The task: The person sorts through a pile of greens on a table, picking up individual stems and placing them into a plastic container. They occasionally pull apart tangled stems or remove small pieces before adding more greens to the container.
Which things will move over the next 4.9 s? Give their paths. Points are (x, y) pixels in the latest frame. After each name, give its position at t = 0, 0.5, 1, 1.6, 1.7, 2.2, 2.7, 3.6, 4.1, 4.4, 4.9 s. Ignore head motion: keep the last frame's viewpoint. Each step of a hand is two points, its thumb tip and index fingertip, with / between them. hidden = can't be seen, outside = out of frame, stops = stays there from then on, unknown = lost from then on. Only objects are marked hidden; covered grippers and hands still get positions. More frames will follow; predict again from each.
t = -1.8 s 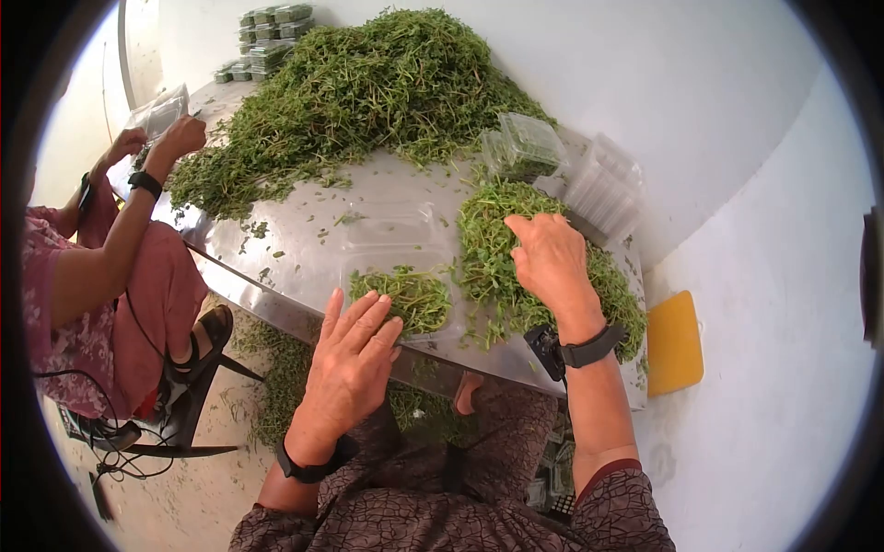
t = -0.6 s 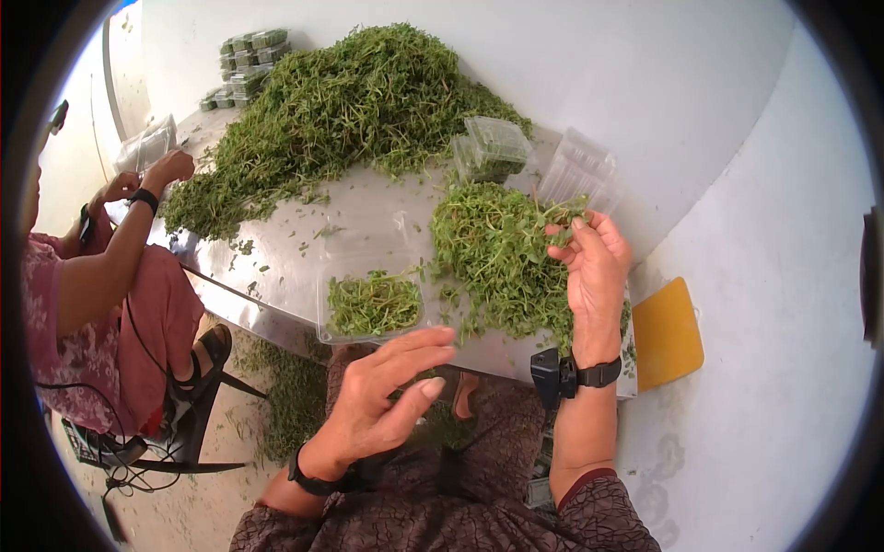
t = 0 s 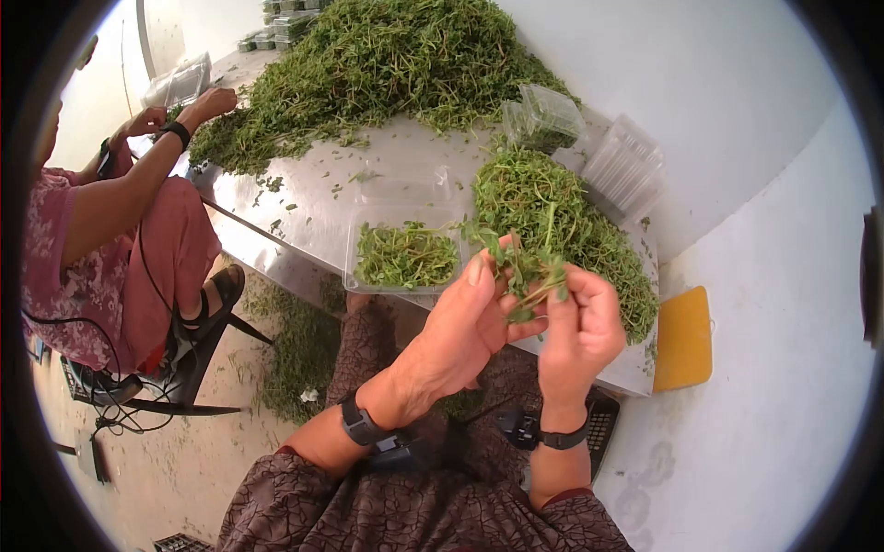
tangled bunch of leafy green stems: (525, 269) (494, 284) (483, 295) (480, 313) (477, 318) (481, 334) (479, 351) (457, 341) (348, 272) (330, 257) (369, 271)
left hand: (472, 247)/(523, 239) (485, 280)/(508, 265) (476, 277)/(492, 262) (485, 306)/(498, 293) (487, 312)/(506, 301) (489, 331)/(506, 317) (492, 359)/(506, 354) (468, 354)/(476, 353) (373, 284)/(390, 282) (341, 256)/(355, 250) (384, 271)/(396, 259)
right hand: (555, 286)/(558, 275) (504, 329)/(499, 310) (485, 356)/(483, 341) (519, 351)/(525, 326) (519, 340)/(525, 311) (526, 349)/(532, 332) (540, 344)/(546, 331) (502, 351)/(493, 332) (494, 242)/(484, 230) (474, 216)/(471, 196) (445, 304)/(450, 274)

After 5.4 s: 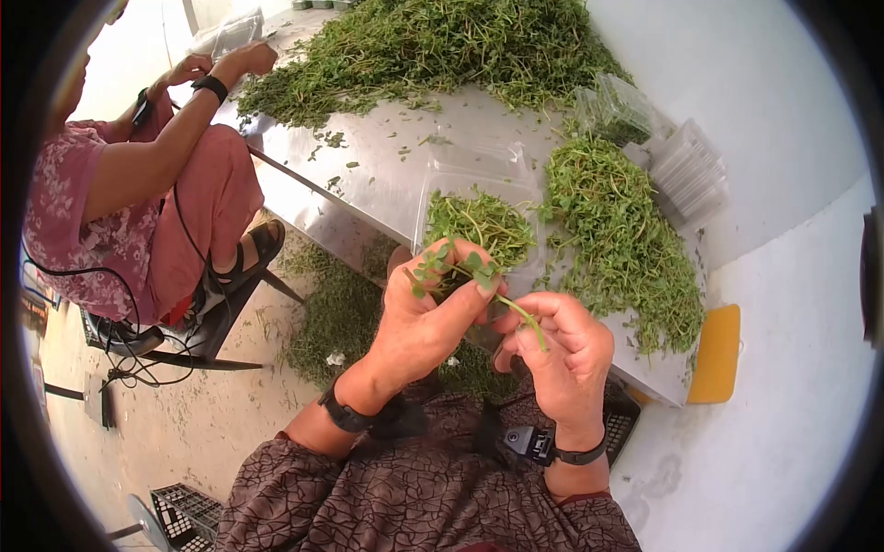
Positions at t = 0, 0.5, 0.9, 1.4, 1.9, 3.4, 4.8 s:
tangled bunch of leafy green stems: (464, 270) (477, 332) (471, 344) (438, 320) (389, 251) (476, 225) hidden
left hand: (488, 279)/(493, 272) (489, 347)/(496, 326) (464, 360)/(486, 339) (463, 330)/(464, 327) (417, 257)/(430, 252) (464, 229)/(465, 217) (420, 276)/(427, 246)
right hand: (508, 326)/(508, 311) (511, 336)/(517, 326) (511, 356)/(506, 348) (538, 290)/(533, 287) (553, 222)/(560, 205) (472, 286)/(484, 256) (543, 283)/(537, 272)

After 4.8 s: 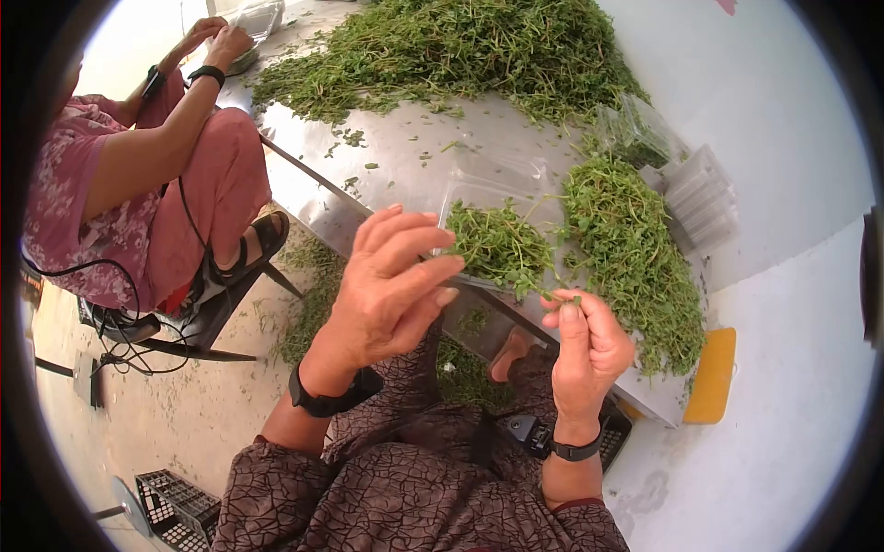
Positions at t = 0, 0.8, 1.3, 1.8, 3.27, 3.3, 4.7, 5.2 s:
thin pale green stem: (547, 232) (547, 232) (547, 232) (539, 205) (510, 358) (508, 359) hidden hidden
left hand: (442, 290)/(452, 261) (495, 307)/(532, 267) (476, 244)/(495, 223) (490, 270)/(494, 244) (484, 373)/(505, 358) (483, 373)/(504, 359) (445, 280)/(462, 247) (464, 280)/(473, 255)
right hand: (563, 305)/(557, 293) (541, 295)/(539, 284) (587, 218)/(594, 191) (558, 207)/(554, 192) (525, 375)/(525, 351) (524, 376)/(524, 351) (557, 292)/(563, 265) (539, 288)/(548, 277)

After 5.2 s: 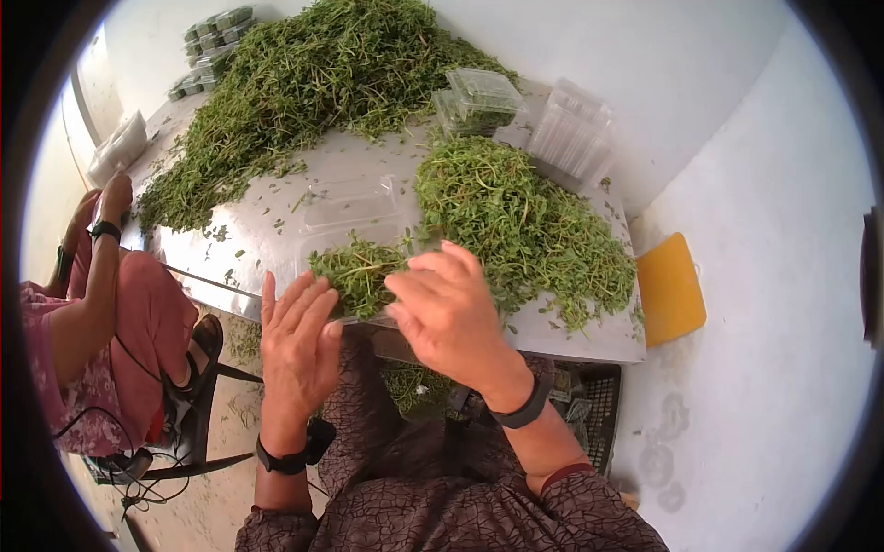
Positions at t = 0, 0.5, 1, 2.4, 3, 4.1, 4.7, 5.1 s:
small leafy green sprig: hidden hidden hidden (524, 266) (551, 288) hidden hidden hidden
left hand: (332, 323)/(331, 298) (293, 342)/(290, 312) (396, 405)/(397, 392) (394, 410)/(390, 410) (412, 399)/(411, 397) (406, 405)/(408, 402) (459, 321)/(473, 303) (492, 290)/(503, 264)
right hand: (396, 304)/(399, 289) (529, 249)/(536, 223) (522, 236)/(525, 211) (509, 273)/(523, 275) (542, 277)/(539, 283) (458, 255)/(459, 238) (539, 302)/(534, 302) (533, 312)/(533, 310)

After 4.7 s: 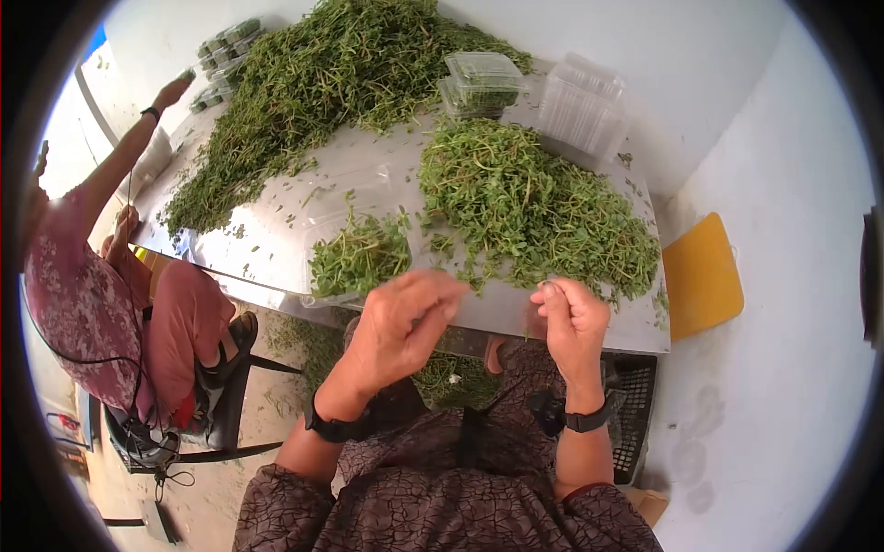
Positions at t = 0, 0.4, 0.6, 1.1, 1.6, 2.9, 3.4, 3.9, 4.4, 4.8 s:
leafy sprig with a long thick stem: hidden hidden (500, 239) (502, 247) (529, 268) (495, 250) (490, 264) (490, 272) (517, 273) (530, 281)
left hand: (448, 304)/(462, 286) (491, 272)/(502, 245) (506, 255)/(511, 231) (486, 258)/(492, 250) (496, 292)/(507, 274) (480, 249)/(478, 243) (472, 256)/(490, 244) (472, 262)/(487, 253) (497, 281)/(503, 261) (511, 304)/(516, 287)
right hand: (545, 285)/(541, 285) (537, 296)/(538, 293) (534, 296)/(537, 294) (536, 298)/(537, 295) (538, 300)/(540, 295) (555, 292)/(551, 283) (525, 294)/(532, 255) (524, 302)/(518, 293) (520, 300)/(519, 301) (516, 315)/(518, 313)

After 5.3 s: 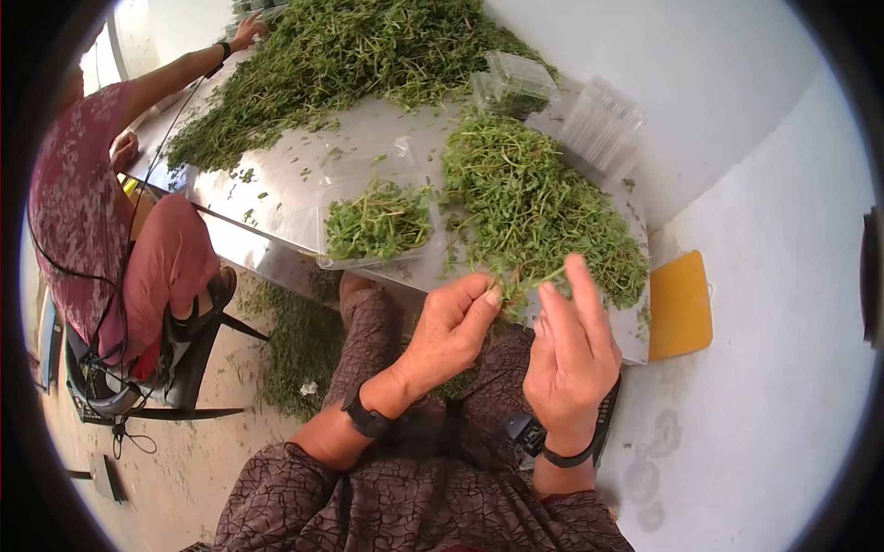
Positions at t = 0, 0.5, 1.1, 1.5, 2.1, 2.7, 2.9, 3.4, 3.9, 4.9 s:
leafy sprig with a long thick stem: (517, 290) (500, 310) (420, 270) (374, 207) hidden hidden hidden hidden hidden hidden
left hand: (498, 290)/(495, 307) (481, 308)/(473, 324) (400, 266)/(403, 261) (340, 216)/(353, 178) (262, 261)/(265, 240) (360, 330)/(364, 317) (395, 338)/(401, 327) (410, 348)/(410, 345) stops
right hand: (550, 312)/(550, 283) (515, 322)/(510, 300) (538, 304)/(523, 301) (525, 306)/(514, 302) (531, 266)/(518, 255) (538, 247)/(532, 234) (541, 283)/(544, 272) (548, 278)/(548, 279) (543, 203)/(566, 210) (559, 249)/(577, 219)

